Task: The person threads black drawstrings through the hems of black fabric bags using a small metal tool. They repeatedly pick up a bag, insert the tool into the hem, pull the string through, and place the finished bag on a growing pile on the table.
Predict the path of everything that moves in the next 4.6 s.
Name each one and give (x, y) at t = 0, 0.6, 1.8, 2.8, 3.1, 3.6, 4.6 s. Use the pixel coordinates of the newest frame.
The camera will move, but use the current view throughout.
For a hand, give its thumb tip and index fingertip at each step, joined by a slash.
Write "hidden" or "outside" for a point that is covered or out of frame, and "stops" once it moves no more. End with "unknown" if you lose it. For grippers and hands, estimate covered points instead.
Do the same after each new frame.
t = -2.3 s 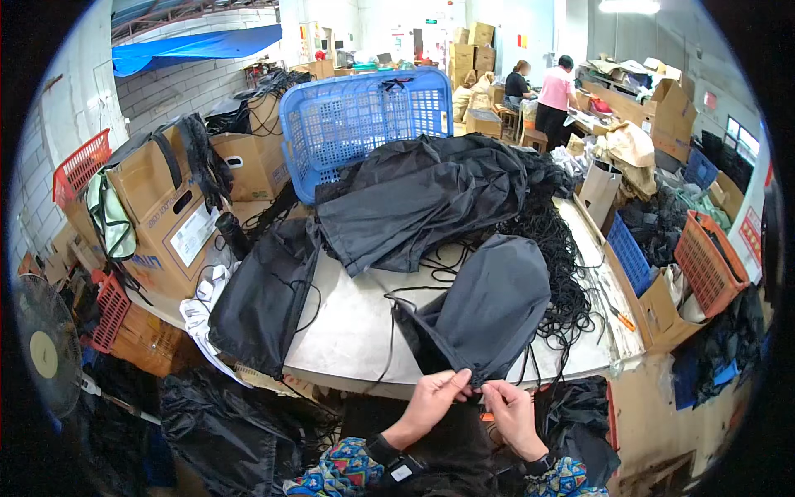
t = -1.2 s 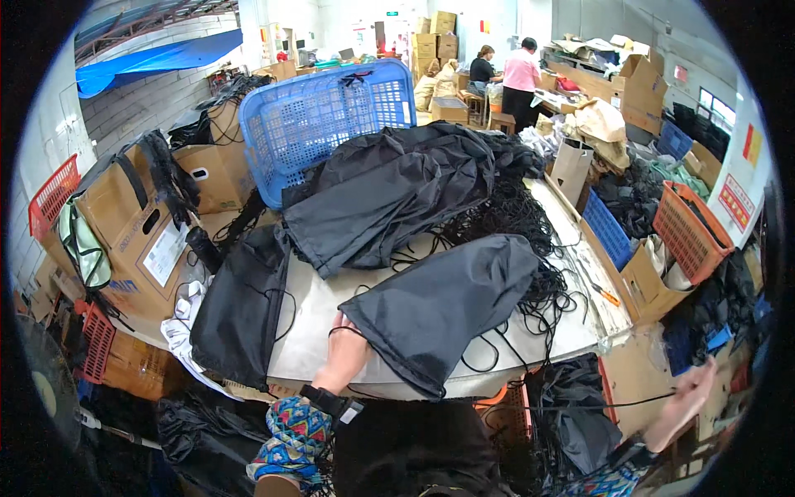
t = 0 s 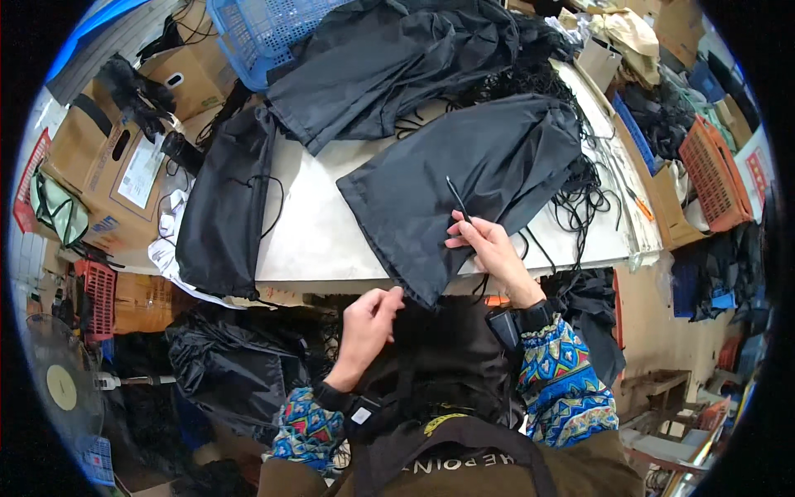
black fabric bag: (453, 186) (460, 168) (451, 166) (453, 177) (469, 182) (467, 171) (487, 184)
metal threading tool: (467, 219) (457, 280) (476, 291) (493, 307) (459, 287) (397, 176) (725, 267)
black drawstring: (457, 199) (456, 283) (460, 274) (497, 302) (488, 305) (355, 101) (697, 279)
left hand: (398, 293)/(401, 311) (441, 278)/(440, 288) (434, 251)/(442, 253) (433, 256)/(443, 273) (454, 257)/(457, 279) (469, 270)/(470, 263) (375, 158)/(380, 155)
right hand: (461, 224)/(451, 226) (445, 298)/(455, 295) (485, 303)/(483, 290) (517, 324)/(515, 313) (495, 310)/(492, 309) (489, 292)/(485, 285) (751, 265)/(752, 231)

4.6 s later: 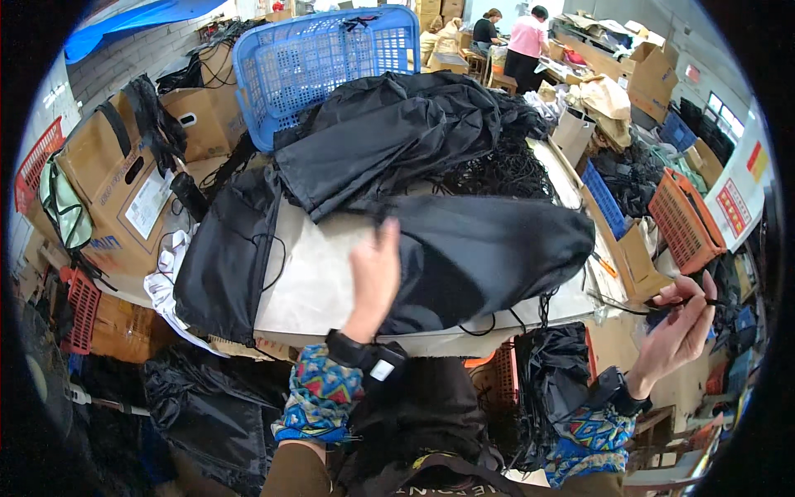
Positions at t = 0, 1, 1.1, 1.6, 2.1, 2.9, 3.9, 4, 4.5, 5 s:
black fabric bag: (472, 258) (235, 228) (235, 225) (229, 239) stops
metal threading tool: (677, 303) (539, 296) (522, 311) (488, 347) (431, 398) hidden (433, 337) (426, 347) (434, 353) (437, 356)
black drawstring: (627, 309) (300, 261) stops
black drawstring: hidden (523, 282) (505, 302) (492, 353) (420, 388) (425, 323) (411, 310) (414, 315) (425, 345) (429, 350)
left hand: (382, 232)/(385, 230) (235, 265)/(233, 258) (249, 254)/(248, 248) (483, 374)/(485, 363) (410, 394)/(418, 385) (397, 325)/(406, 324) (416, 331)/(424, 325) (413, 326)/(423, 322) (413, 342)/(420, 339) (421, 351)/(425, 341)
right hand: (702, 295)/(703, 268) (541, 303)/(538, 296) (525, 312)/(524, 306) (513, 348)/(505, 335) (454, 394)/(441, 381) (457, 318)/(445, 315) (438, 352)/(425, 353) (438, 360)/(425, 361) (445, 365)/(434, 356) (445, 368)/(435, 366)

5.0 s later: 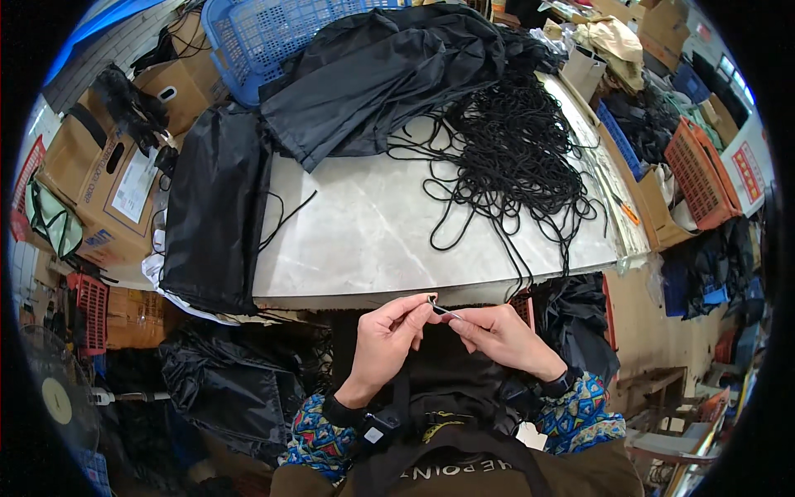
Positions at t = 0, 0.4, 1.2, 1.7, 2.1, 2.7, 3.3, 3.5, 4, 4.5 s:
black fabric bag: (354, 97) (354, 97) (354, 97) (354, 97) (354, 97) (378, 101) (440, 180) (440, 191) (462, 197) (468, 200)
black fabric bag: hidden hidden hidden hidden hidden (310, 85) (338, 109) stops
metal threading tool: (445, 313) (445, 342) (448, 313) (454, 340) (468, 320) (483, 296) (421, 242) (450, 281) (463, 285) (483, 275)
black drawstring: (436, 307) (421, 330) (440, 310) (433, 308) (540, 287) (475, 276) (421, 236) (449, 277) (463, 289) (483, 278)
left hand: (426, 309)/(431, 296) (422, 281)/(426, 282) (438, 281)/(443, 282) (419, 264)/(416, 253) (397, 206)/(401, 197) (359, 179)/(354, 193) (378, 269)/(371, 269) (396, 262)/(385, 268) (433, 289)/(429, 295) (445, 279)/(457, 286)
right hand: (454, 326)/(444, 324) (460, 355)/(453, 342) (454, 322)/(453, 318) (466, 350)/(458, 337) (549, 293)/(527, 316) (480, 290)/(469, 294) (431, 254)/(423, 239) (439, 292)/(452, 291) (453, 296)/(462, 298) (485, 284)/(488, 278)

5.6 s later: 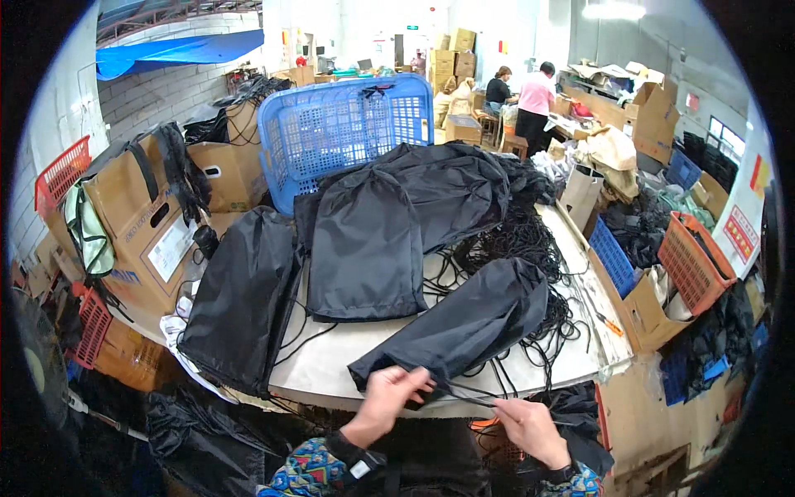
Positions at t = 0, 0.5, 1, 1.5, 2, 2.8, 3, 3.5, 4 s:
black fabric bag: (460, 326) (462, 321) (487, 313) (520, 330) (485, 339) (445, 321) (454, 315) (458, 324) (460, 319)
metal threading tool: (497, 400) (456, 408) (405, 312) (593, 345) (652, 429) (457, 364) (448, 405) (464, 402) (475, 399)
black drawstring: (470, 396) (456, 406) (451, 399) (604, 340) (605, 428) (453, 359) (447, 407) (465, 404) (466, 396)
left hand: (425, 375)/(429, 383) (428, 386)/(428, 401) (446, 379)/(444, 384) (444, 377)/(459, 363) (403, 381)/(410, 375) (413, 401)/(409, 403) (433, 389)/(428, 397) (437, 394)/(441, 388) (433, 386)/(440, 391)
right hand: (494, 414)/(493, 405) (472, 418)/(470, 412) (454, 408)/(450, 408) (568, 358)/(568, 337) (687, 419)/(684, 411) (454, 371)/(457, 382) (439, 408)/(449, 408) (447, 407)/(451, 407) (470, 406)/(470, 388)

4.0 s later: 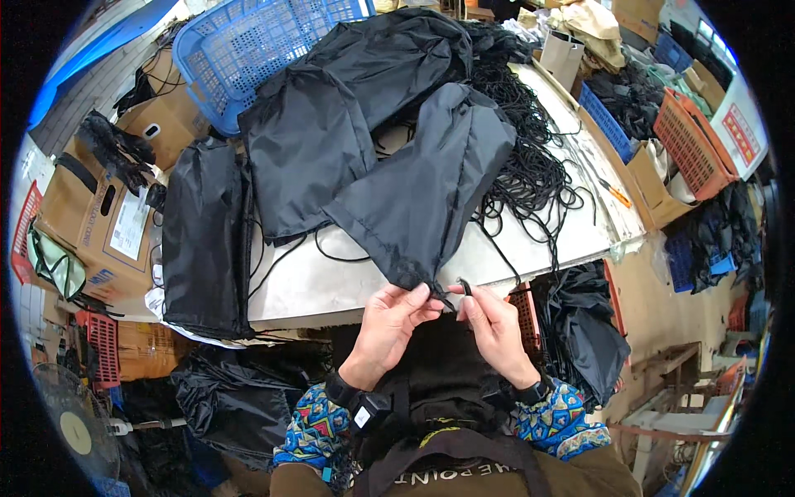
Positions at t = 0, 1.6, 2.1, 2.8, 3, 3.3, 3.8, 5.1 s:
black fabric bag: (425, 193) (422, 164) (408, 189) (456, 181) (479, 186) (512, 204) (430, 167) (436, 173)
metal threading tool: (470, 293) (504, 315) (471, 316) (372, 176) (491, 211) (570, 209) (663, 208) (520, 283)
black drawstring: (457, 291) (450, 295) (456, 311) (340, 142) (344, 143) (354, 146) (384, 154) (271, 274)
left hand: (416, 284)/(426, 288) (401, 268)/(409, 278) (379, 259)/(394, 275) (452, 278)/(451, 264) (461, 292)/(452, 281) (452, 288)/(442, 290) (399, 241)/(424, 261) (348, 234)/(352, 208)
right hand: (464, 303)/(460, 279) (485, 318)/(486, 304) (490, 331)/(490, 324) (467, 304)/(463, 306) (496, 231)/(489, 210) (533, 187)/(511, 203) (661, 227)/(659, 205) (475, 279)/(477, 266)

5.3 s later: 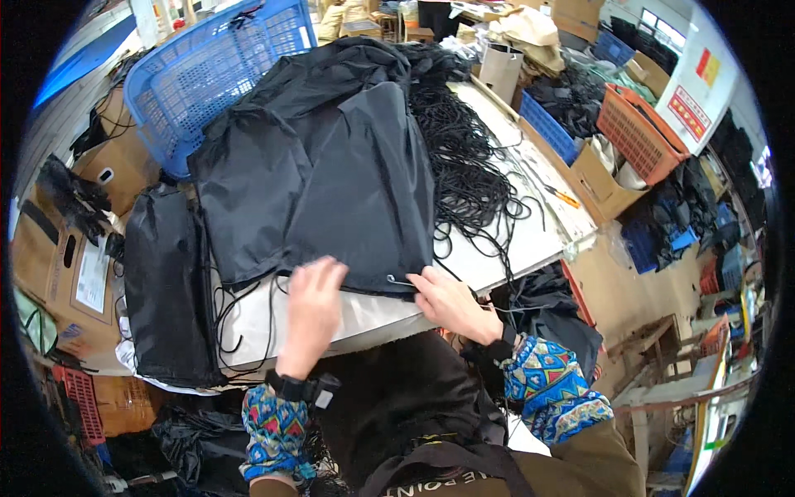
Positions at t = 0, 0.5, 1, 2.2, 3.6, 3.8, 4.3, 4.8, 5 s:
black fabric bag: (366, 199) (342, 206) stops
metal threading tool: (453, 296) (487, 279) hidden hidden (400, 332) (398, 335) (399, 339) (469, 362) hidden
black drawstring: hidden (424, 274) (389, 357) (389, 321) (376, 327) (376, 327) (386, 338) (444, 355) (620, 299)
left hand: (328, 293)/(334, 270) (416, 303)/(423, 294) (286, 400)/(302, 391) (377, 335)/(387, 327) (371, 334)/(375, 324) (369, 335)/(372, 327) (375, 342)/(378, 319) (406, 345)/(408, 342) (410, 342)/(402, 333)
right hand: (419, 296)/(419, 283) (442, 289)/(442, 291) (554, 249)/(557, 249) (406, 356)/(398, 326) (408, 346)/(392, 336) (408, 349)/(392, 339) (414, 349)/(404, 342) (466, 375)/(448, 370) (548, 329)/(528, 346)

